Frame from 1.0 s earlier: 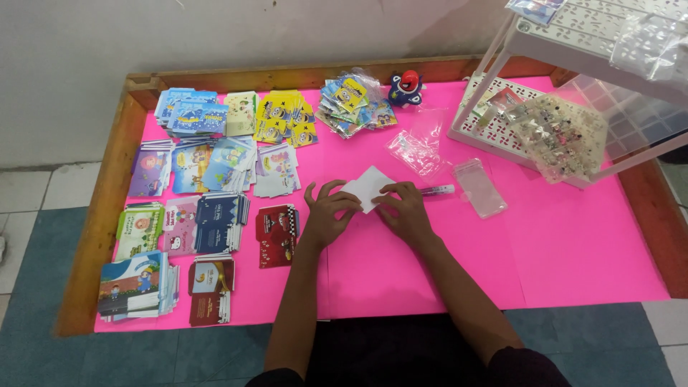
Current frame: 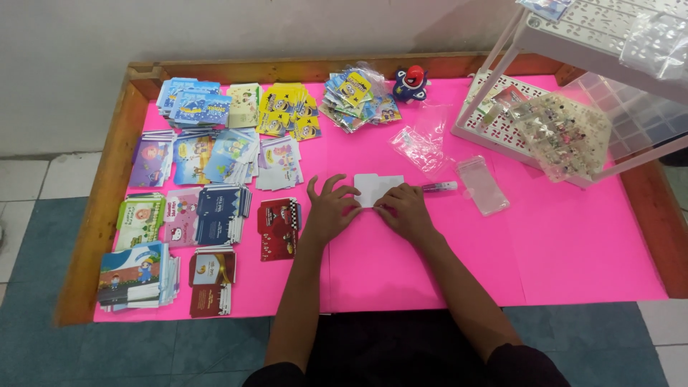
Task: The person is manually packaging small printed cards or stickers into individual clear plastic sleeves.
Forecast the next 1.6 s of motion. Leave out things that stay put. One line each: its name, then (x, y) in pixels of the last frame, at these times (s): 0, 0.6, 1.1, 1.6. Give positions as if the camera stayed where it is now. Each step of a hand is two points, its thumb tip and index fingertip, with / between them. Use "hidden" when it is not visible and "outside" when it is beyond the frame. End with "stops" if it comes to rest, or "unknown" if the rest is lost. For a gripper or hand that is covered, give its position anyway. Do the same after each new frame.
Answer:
left hand: (361, 208)/(358, 208) (361, 209)/(356, 209) (361, 209)/(353, 206) (357, 209)/(346, 193)

